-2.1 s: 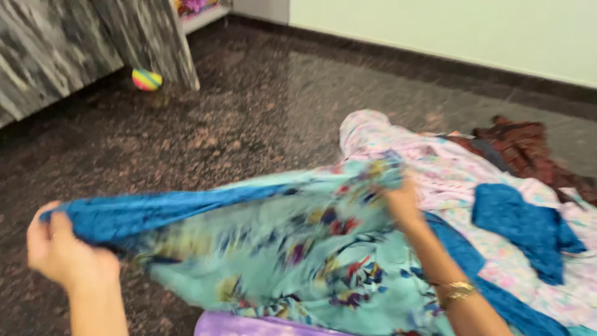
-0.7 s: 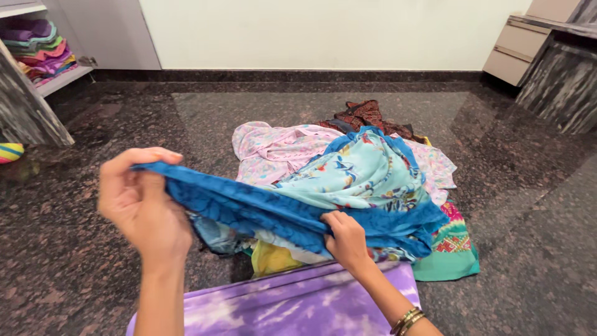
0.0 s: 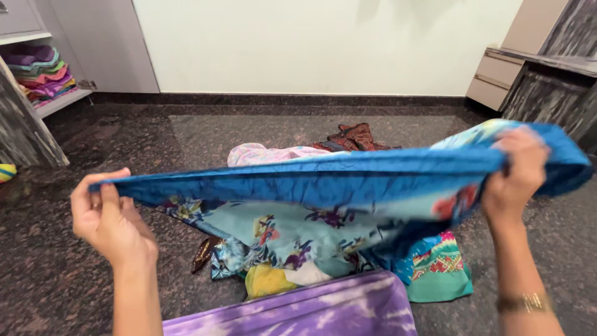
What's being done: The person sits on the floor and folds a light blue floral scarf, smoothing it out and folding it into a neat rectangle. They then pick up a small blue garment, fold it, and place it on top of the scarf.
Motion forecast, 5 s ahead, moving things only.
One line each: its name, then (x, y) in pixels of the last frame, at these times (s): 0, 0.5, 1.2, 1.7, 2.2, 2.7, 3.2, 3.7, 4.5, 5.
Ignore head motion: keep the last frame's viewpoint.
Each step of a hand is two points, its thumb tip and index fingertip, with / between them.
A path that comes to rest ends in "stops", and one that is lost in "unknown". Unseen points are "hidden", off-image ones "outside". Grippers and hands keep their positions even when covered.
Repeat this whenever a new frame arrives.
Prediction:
light blue floral scarf with blue border: (312, 205) (332, 248) (324, 248) (326, 247) (325, 248) (325, 248) (325, 246) (327, 246) (333, 245) (354, 242)
left hand: (109, 179)/(105, 175) (129, 256)/(124, 255) (142, 227)/(136, 221) (137, 226)/(132, 222) (132, 233)/(126, 229) (131, 233)/(126, 228) (138, 222)/(137, 217) (138, 223)/(138, 217) (131, 234)/(140, 230) (301, 279)/(304, 281)
right hand: (497, 158)/(496, 153) (389, 308)/(378, 290) (277, 292)/(281, 279) (292, 289)/(290, 276) (297, 287)/(296, 276) (311, 295)/(299, 287) (299, 295)/(302, 289) (302, 294)/(305, 288) (299, 272)/(297, 278) (299, 267)/(300, 275)

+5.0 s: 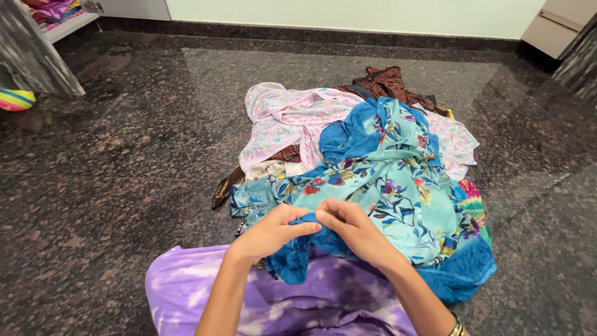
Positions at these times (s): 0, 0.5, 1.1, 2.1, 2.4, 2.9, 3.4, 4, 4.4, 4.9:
light blue floral scarf with blue border: (378, 196) (353, 191) (337, 182) (338, 198) (336, 198) (329, 195) (331, 195) (331, 187) (322, 191) (356, 183)
left hand: (319, 230)/(321, 232) (195, 157)/(203, 166) (110, 179)/(132, 200) (148, 200)/(163, 215) (146, 200)/(160, 216) (156, 163)/(168, 177) (157, 160)/(167, 180) (155, 157)/(164, 176) (167, 150)/(167, 150) (325, 215)/(326, 217)
right hand: (317, 218)/(318, 226) (390, 251)/(379, 238) (532, 186)/(539, 179) (318, 251)/(323, 230) (320, 246)/(322, 235) (348, 222)/(344, 217) (329, 239)/(333, 233) (352, 209)/(355, 200) (354, 204)/(349, 208) (328, 213)/(324, 211)

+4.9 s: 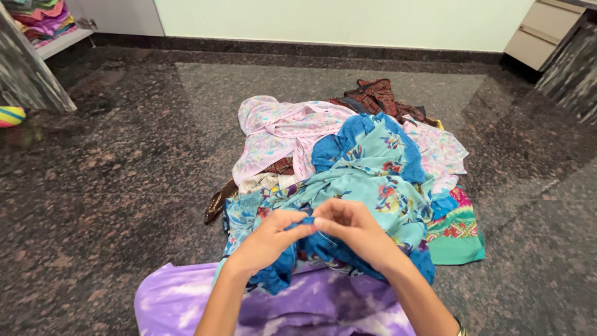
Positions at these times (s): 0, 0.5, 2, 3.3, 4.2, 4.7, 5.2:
light blue floral scarf with blue border: (345, 196) (298, 196) (320, 209) (317, 211) (307, 210) (327, 200) (260, 215)
left hand: (315, 229)/(316, 231) (55, 179)/(77, 193) (195, 192)/(200, 193) (192, 179)/(193, 183) (183, 180)/(178, 174) (286, 209)/(292, 210) (29, 179)/(46, 189)
right hand: (318, 227)/(314, 225) (380, 253)/(372, 241) (327, 241)/(333, 228) (337, 241)/(339, 236) (320, 229)/(315, 228) (313, 247)/(317, 238) (318, 183)/(303, 173)

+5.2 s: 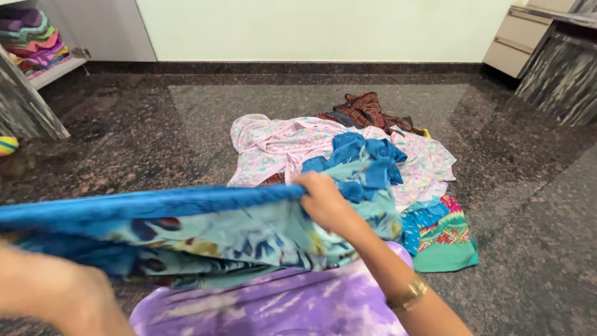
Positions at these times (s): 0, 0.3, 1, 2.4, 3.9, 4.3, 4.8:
light blue floral scarf with blue border: (252, 229) (223, 213) (288, 238) (294, 242) (291, 244) stops
left hand: (33, 205)/(49, 214) (40, 190)/(54, 199) (253, 229)/(251, 228) (280, 250)/(280, 243) (279, 250)/(279, 244) (278, 252)/(278, 246) (280, 262)/(282, 251)
right hand: (307, 195)/(292, 186) (340, 95)/(344, 81) (395, 291)/(391, 285) (413, 284)/(411, 268) (410, 283)/(413, 275) (409, 277)/(412, 271) (427, 257)/(430, 257)

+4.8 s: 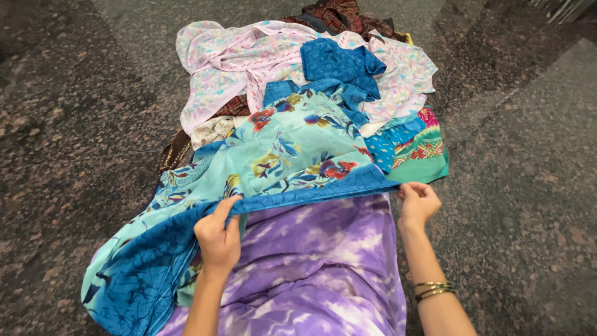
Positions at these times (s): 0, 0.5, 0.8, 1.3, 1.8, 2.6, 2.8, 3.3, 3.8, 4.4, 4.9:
light blue floral scarf with blue border: (252, 187) (243, 184) (223, 189) (225, 167) (296, 71) outside outside outside outside outside outside
left hand: (236, 210)/(238, 198) (181, 186)/(180, 176) (131, 144)/(133, 141) (143, 148)/(147, 158) unknown
right hand: (401, 185)/(405, 184) (382, 176)/(380, 171) (366, 176)/(366, 167) (389, 83)/(394, 67) outside unknown

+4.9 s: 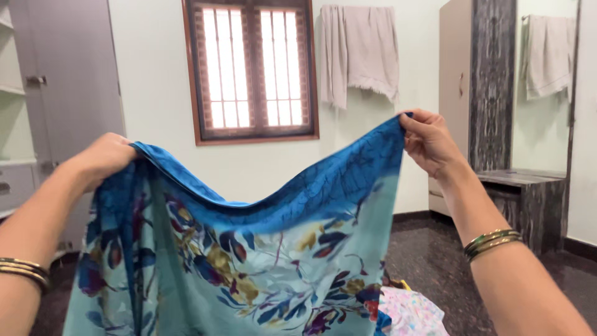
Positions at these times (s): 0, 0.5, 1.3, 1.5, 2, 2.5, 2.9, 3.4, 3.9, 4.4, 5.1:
light blue floral scarf with blue border: (238, 261) (286, 312) outside outside outside outside outside outside outside outside outside
left hand: (151, 155)/(153, 165) (218, 230)/(204, 237) outside outside outside outside outside outside outside outside outside
right hand: (403, 119)/(398, 119) (359, 238)/(362, 234) outside outside outside outside outside outside outside outside outside

